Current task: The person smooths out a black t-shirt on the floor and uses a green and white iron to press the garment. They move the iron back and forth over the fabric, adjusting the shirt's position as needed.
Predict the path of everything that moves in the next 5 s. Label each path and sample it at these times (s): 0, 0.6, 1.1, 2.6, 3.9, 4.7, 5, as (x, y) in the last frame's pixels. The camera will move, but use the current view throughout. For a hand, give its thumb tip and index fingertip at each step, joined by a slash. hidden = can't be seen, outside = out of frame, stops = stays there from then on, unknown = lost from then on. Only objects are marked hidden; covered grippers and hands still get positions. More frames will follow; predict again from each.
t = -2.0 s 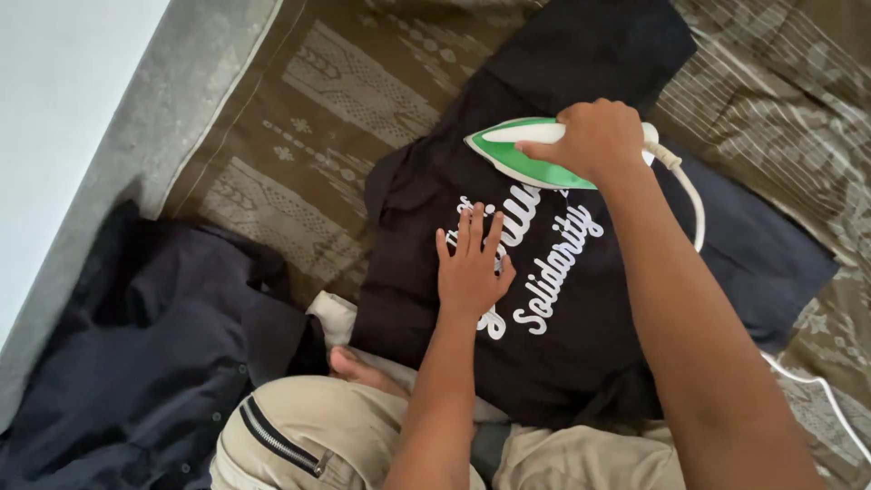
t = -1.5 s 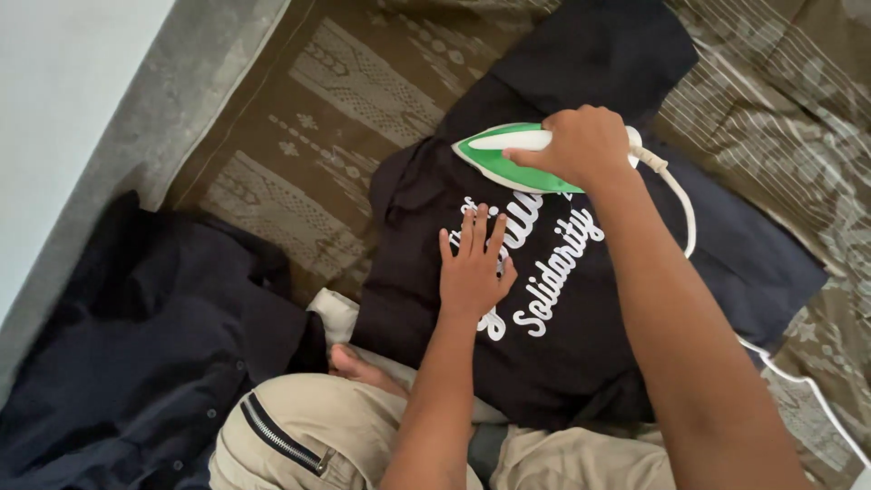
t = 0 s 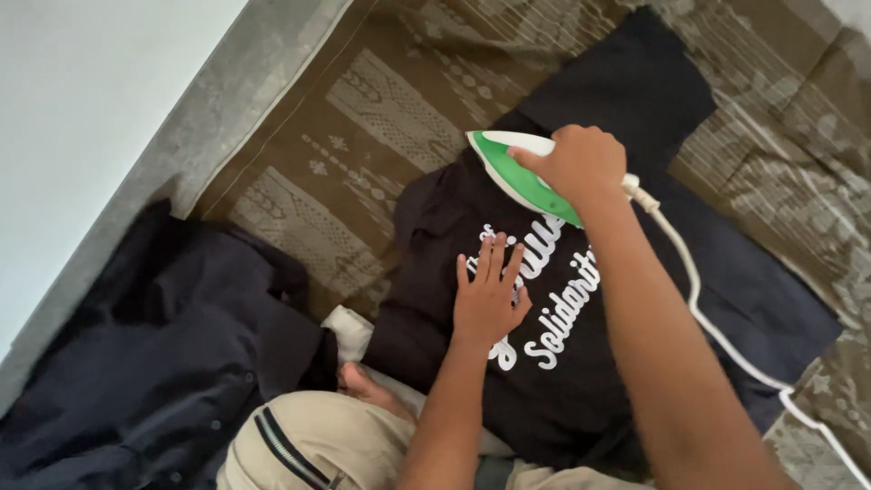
green and white iron: (544, 176) (662, 237) (788, 360) (810, 330) (640, 222) (790, 390) (716, 334)
right hand: (509, 156)/(555, 154) (637, 203)/(684, 223) (799, 329)/(821, 366) (813, 302)/(846, 324) (612, 195)/(648, 205) (768, 381)/(792, 386) (695, 336)/(723, 332)

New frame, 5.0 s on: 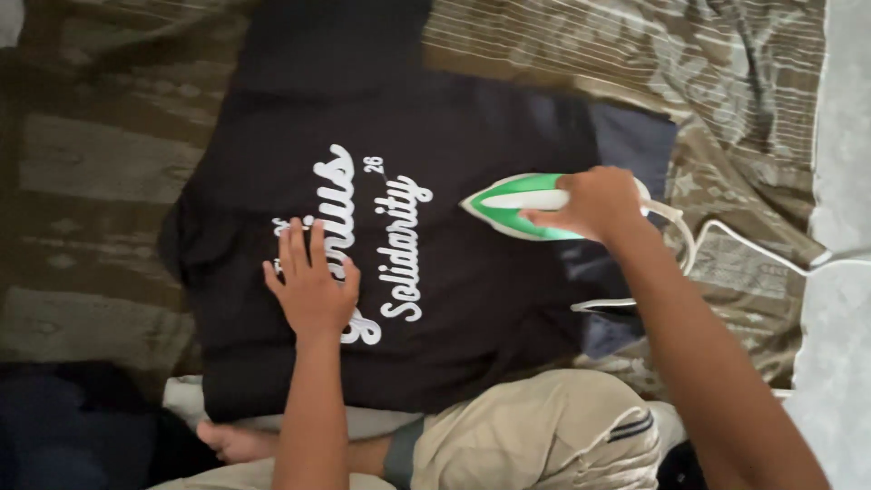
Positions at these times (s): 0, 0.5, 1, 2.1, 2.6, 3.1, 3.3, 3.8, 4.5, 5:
green and white iron: (548, 206) (466, 193) (410, 189) (324, 184) (322, 187) (237, 203) (233, 217) (226, 230) (266, 140) (277, 148)
left hand: (346, 264)/(318, 224) (343, 266)/(314, 225) (341, 265)/(305, 222) (295, 288)/(247, 257) (293, 290)/(245, 260) (289, 289)/(246, 262) (294, 290)/(262, 272) (298, 290)/(279, 295) (291, 292)/(276, 297) (291, 292)/(276, 297)
right hand: (526, 220)/(560, 198) (442, 212)/(478, 182) (374, 205)/(414, 171) (304, 206)/(331, 160) (307, 203)/(345, 170) (200, 222)/(255, 186) (207, 242)/(249, 199) (181, 253)/(241, 214) (214, 135)/(285, 117) (228, 136)/(298, 133)

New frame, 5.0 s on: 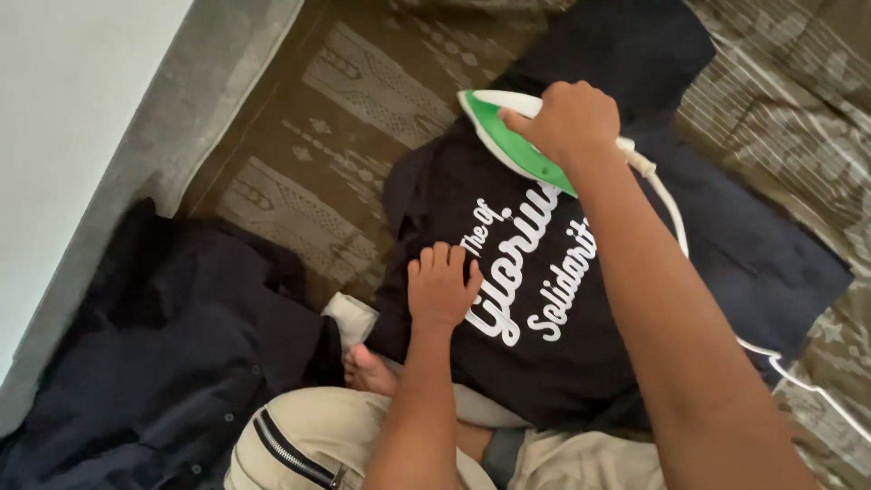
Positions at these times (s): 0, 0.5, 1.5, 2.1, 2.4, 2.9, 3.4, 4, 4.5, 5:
green and white iron: (531, 137) (538, 144) (859, 357) outside outside outside stops
black t-shirt with white lettering: (593, 261) (593, 261) (593, 261) (593, 261) (593, 261) (593, 261) (595, 263) (610, 336) (589, 302) (594, 298)
left hand: (472, 263)/(457, 260) (471, 262)/(455, 259) (472, 264)/(461, 254) (469, 257)/(458, 250) (466, 258)/(445, 252) (431, 213)/(411, 183) (414, 222)/(399, 214) (424, 323)/(384, 300) (472, 358)/(461, 324) (608, 442)/(582, 382)
right hand: (500, 110)/(557, 134) (506, 120)/(562, 126) (869, 320)/outside outside outside (658, 439)/(673, 404) (622, 380)/(629, 381) outside outside (611, 443)/(626, 409)

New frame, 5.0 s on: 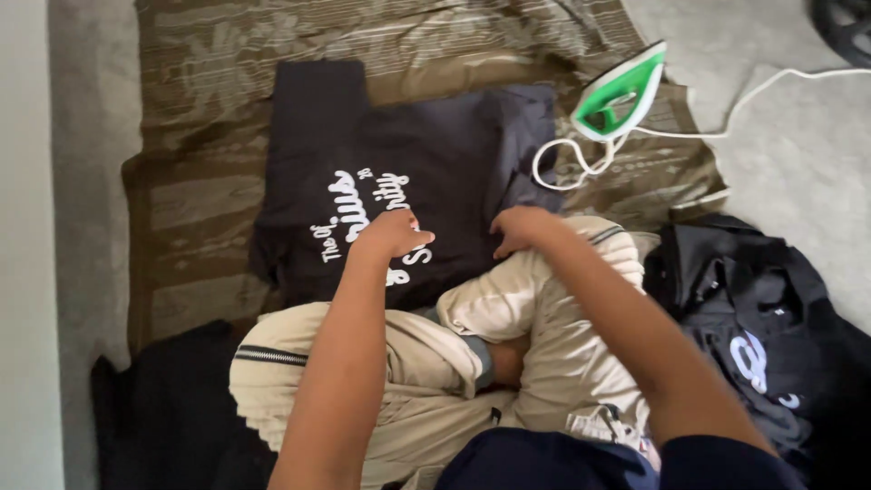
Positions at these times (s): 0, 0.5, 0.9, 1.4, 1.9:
left hand: (434, 237)/(413, 229) (441, 231)/(422, 224) (440, 232)/(417, 227) (410, 246)/(391, 244) (382, 251)/(371, 251)
right hand: (494, 256)/(491, 233) (506, 230)/(519, 221) (519, 248)/(528, 237) (509, 248)/(526, 236) (510, 172)/(507, 171)

